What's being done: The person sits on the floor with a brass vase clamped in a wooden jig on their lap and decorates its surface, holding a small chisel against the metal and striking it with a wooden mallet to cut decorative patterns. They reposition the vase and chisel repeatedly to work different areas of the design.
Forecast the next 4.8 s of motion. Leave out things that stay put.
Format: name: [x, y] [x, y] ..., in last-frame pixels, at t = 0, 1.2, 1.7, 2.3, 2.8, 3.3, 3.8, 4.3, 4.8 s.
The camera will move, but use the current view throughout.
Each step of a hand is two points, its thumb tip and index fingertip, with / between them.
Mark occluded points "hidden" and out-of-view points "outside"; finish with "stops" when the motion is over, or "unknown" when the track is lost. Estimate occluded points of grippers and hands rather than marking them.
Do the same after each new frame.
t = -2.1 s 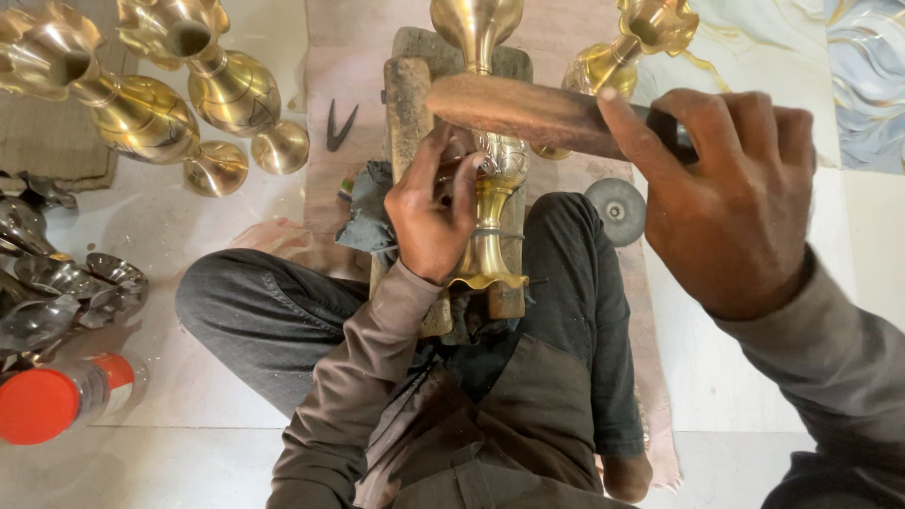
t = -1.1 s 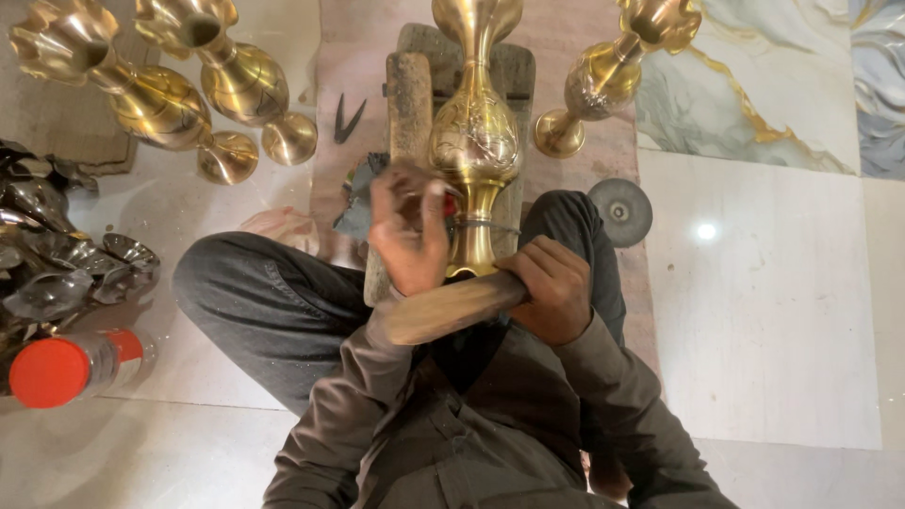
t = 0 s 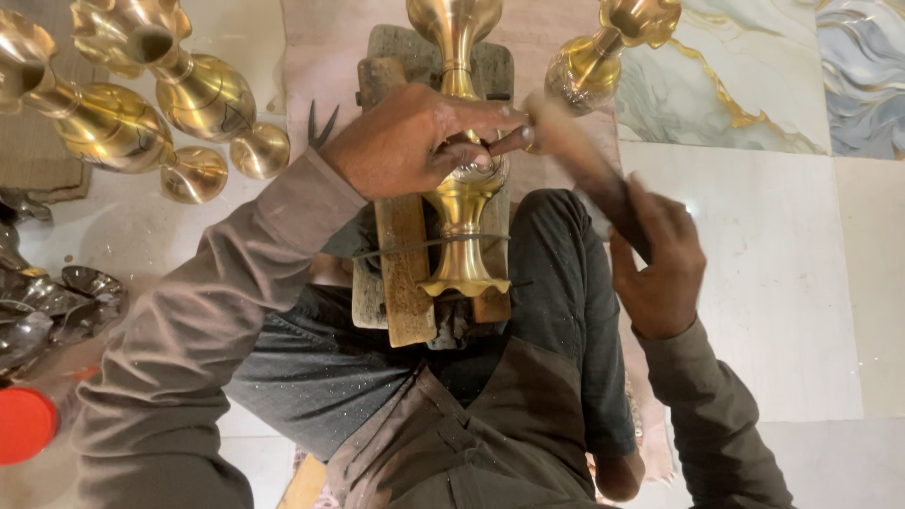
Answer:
wooden mallet: [597, 177] [621, 61] [574, 116] [675, 137] [571, 142] [613, 91] [569, 69] [550, 61] [537, 67]
small steel chisel: [505, 143] [458, 117] [472, 128] [491, 153] [432, 139] [434, 143] [433, 145] [442, 133] [445, 133]
left hand: [485, 163]/[523, 121] [460, 148]/[447, 90] [468, 146]/[464, 94] [474, 173]/[498, 129] [442, 152]/[415, 117] [444, 156]/[414, 124] [447, 157]/[410, 119] [450, 151]/[425, 104] [459, 159]/[437, 110]
right hand: [620, 232]/[638, 175] [654, 113]/[630, 48] [651, 161]/[633, 93] [648, 205]/[657, 159] [626, 171]/[598, 129] [620, 88]/[578, 68] [611, 70]/[544, 46] [655, 76]/[589, 44] [637, 80]/[582, 51]

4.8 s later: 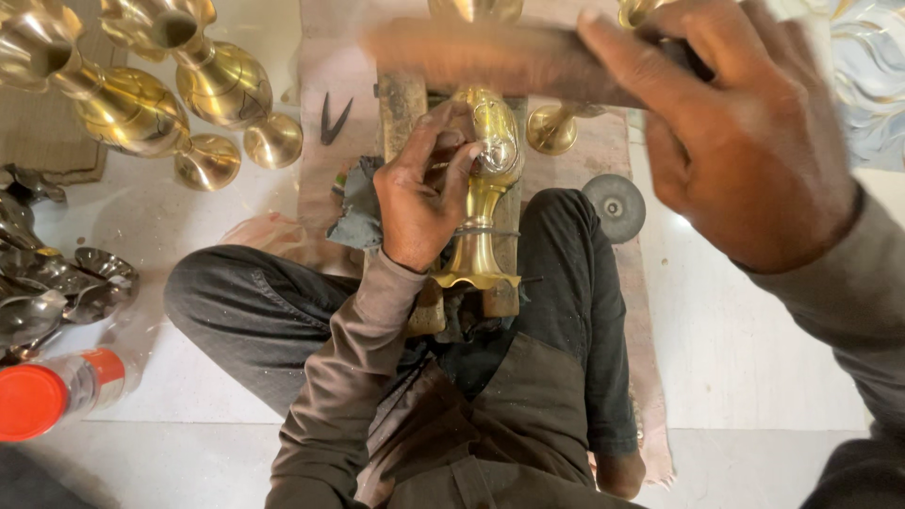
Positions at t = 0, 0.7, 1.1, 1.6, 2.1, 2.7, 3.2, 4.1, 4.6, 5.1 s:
wooden mallet: [559, 62] [618, 92] [620, 112] [580, 138] [571, 170] [600, 207] [586, 217] [577, 182] [545, 152] [507, 191]
small steel chisel: [461, 127] [466, 141] [466, 149] hidden hidden hidden [456, 172] hidden hidden hidden
left hand: [474, 154]/[454, 105] [474, 154]/[457, 114] [477, 160]/[458, 127] [471, 178]/[463, 163] [471, 206]/[469, 194] [471, 200]/[456, 183] [463, 187]/[467, 152] [441, 205]/[470, 181] [438, 202]/[441, 190] [441, 213]/[432, 197]
right hand: [658, 78]/[605, 47] [657, 107]/[611, 74] [657, 120]/[613, 84] [647, 142]/[606, 108] [643, 168]/[597, 141] [652, 211]/[631, 180] [609, 266]/[610, 214] [632, 188]/[599, 161] [612, 153]/[573, 121] [583, 187]/[536, 153]

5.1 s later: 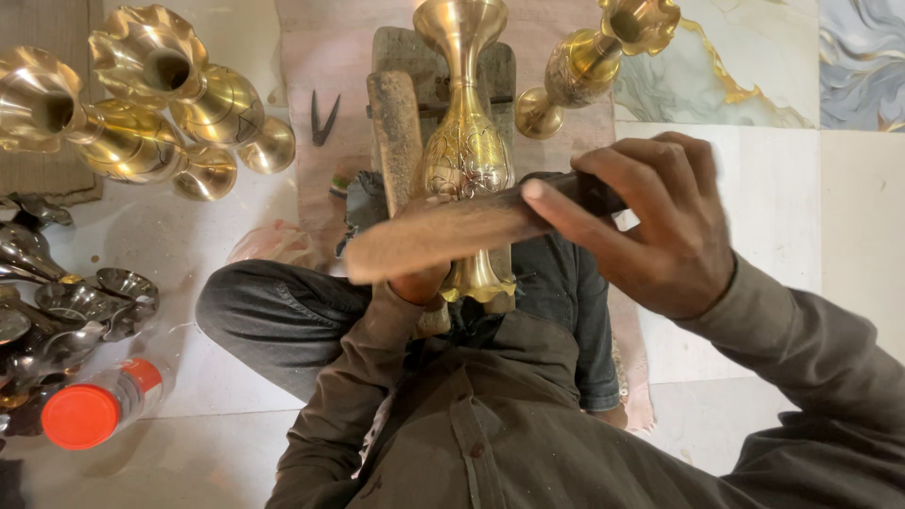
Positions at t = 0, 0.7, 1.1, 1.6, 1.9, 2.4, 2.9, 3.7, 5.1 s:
wooden mallet: [502, 219] [526, 168] [532, 207] [599, 306] [565, 222] [613, 308] [612, 329] [512, 360] [439, 360]
small steel chisel: hidden hidden hidden [471, 221] [363, 171] [313, 229] [329, 225] [423, 239] [400, 240]
left hand: [438, 218]/[430, 206] [442, 212]/[425, 196] [447, 226]/[452, 209] [445, 232]/[492, 217] [370, 176]/[359, 161] [327, 229]/[301, 210] [337, 227]/[314, 210] [424, 246]/[399, 220] [410, 246]/[384, 224]
right hand: [569, 210]/[527, 190] [595, 170]/[551, 144] [587, 201]/[553, 182] [589, 262]/[594, 248] [586, 263]/[590, 214] [595, 298]/[575, 312] [588, 323]/[576, 331] [506, 315]/[529, 290] [494, 322]/[490, 292]

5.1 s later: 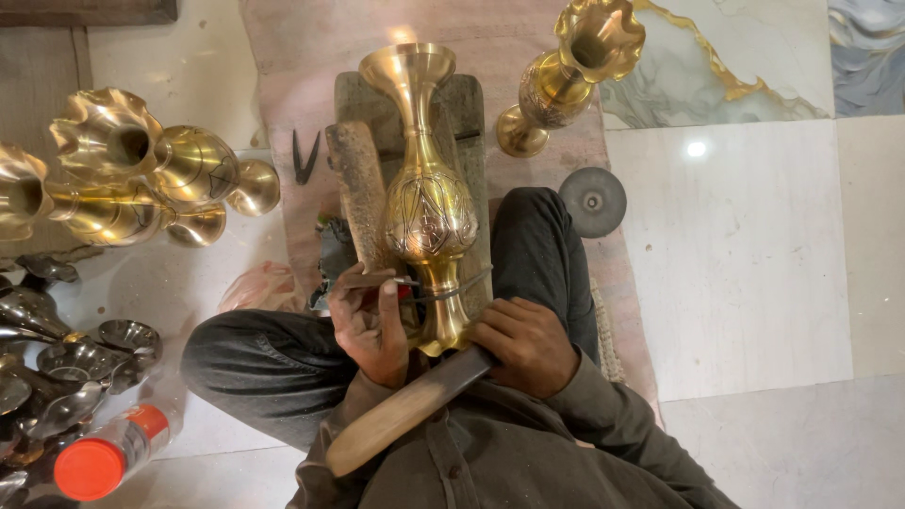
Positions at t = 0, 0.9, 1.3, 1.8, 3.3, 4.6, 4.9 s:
wooden mallet: [421, 404] [411, 439] [425, 420] [445, 413] [548, 223] [504, 229] [515, 217]
small steel chisel: [379, 281] [384, 290] [382, 294] [398, 292] [467, 252] [426, 257] [433, 246]
left hand: [390, 286]/[362, 267] [390, 295]/[360, 272] [391, 298]/[363, 279] [404, 292]/[380, 275] [437, 259]/[491, 239] [421, 265]/[412, 252] [436, 253]/[430, 237]
right hand: [478, 360]/[470, 331] [473, 366]/[468, 350] [479, 369]/[479, 344] [480, 359]/[480, 337] [587, 265]/[582, 220] [573, 246]/[537, 222] [573, 246]/[537, 206]

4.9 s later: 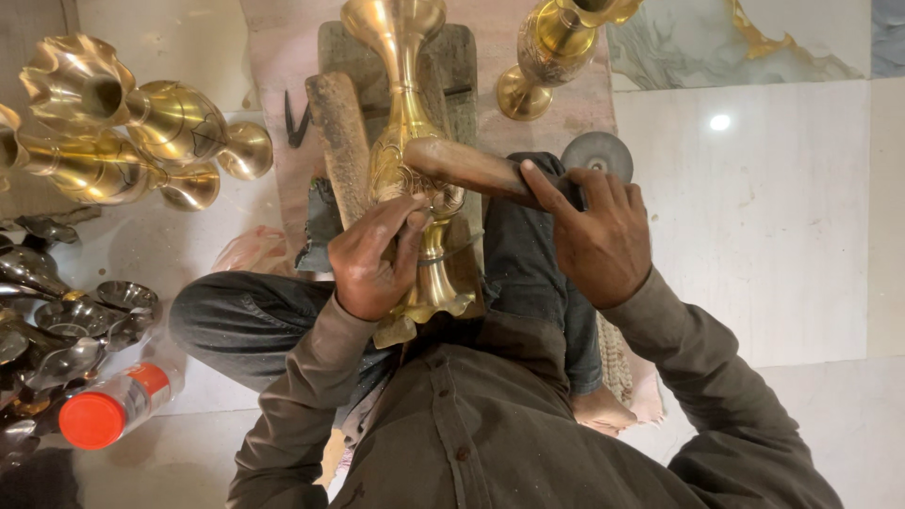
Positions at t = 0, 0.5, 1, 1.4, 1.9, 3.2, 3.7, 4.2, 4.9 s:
wooden mallet: [506, 178] [497, 194] [533, 227] [572, 245] [550, 224] [530, 207] [510, 254] [497, 257] [585, 226]
small steel chisel: [417, 206] [421, 221] [434, 217] [465, 220] [459, 194] [326, 223] [272, 223] [321, 176] hidden
left hand: [421, 215]/[413, 197] [428, 223]/[421, 205] [428, 244]/[442, 216] [443, 243]/[478, 213] [433, 205]/[479, 188] [333, 226]/[312, 197] [272, 223]/[256, 203] [335, 161]/[322, 150] [336, 114]/[339, 111]
right hand: [567, 211]/[529, 166] [573, 216]/[545, 176] [565, 235]/[549, 206] [591, 267]/[601, 235] [564, 272]/[577, 223] [524, 257]/[536, 222] [514, 277]/[524, 239] [511, 269]/[511, 230] [594, 236]/[615, 214]

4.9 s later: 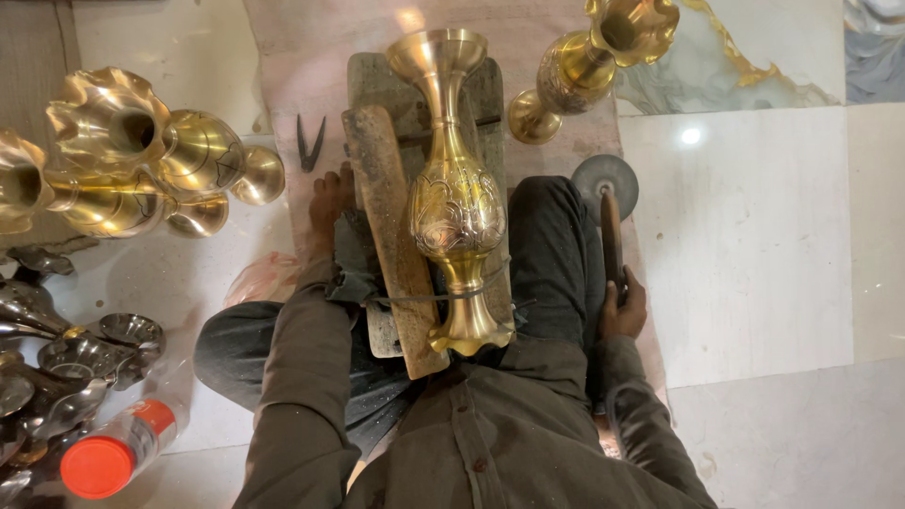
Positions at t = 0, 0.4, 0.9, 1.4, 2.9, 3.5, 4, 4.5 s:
wooden mallet: [612, 252] [599, 259] hidden hidden [582, 245] stops
small steel chisel: hidden hidden hidden hidden hidden hidden [646, 156] [433, 330]
left hand: [352, 139]/[354, 136] [385, 177]/[386, 168] [411, 202]/[412, 185] [417, 221]/[418, 197] [227, 317]/[209, 307] [173, 351]/[217, 339] [222, 353]/[205, 336] [473, 337]/[466, 310]
right hand: [607, 257]/[626, 235] [591, 227]/[607, 201] [454, 195]/[471, 141] [421, 207]/[436, 152] [585, 178]/[647, 212] [547, 207]/[587, 195] [657, 140]/[671, 116] [495, 317]/[489, 303]

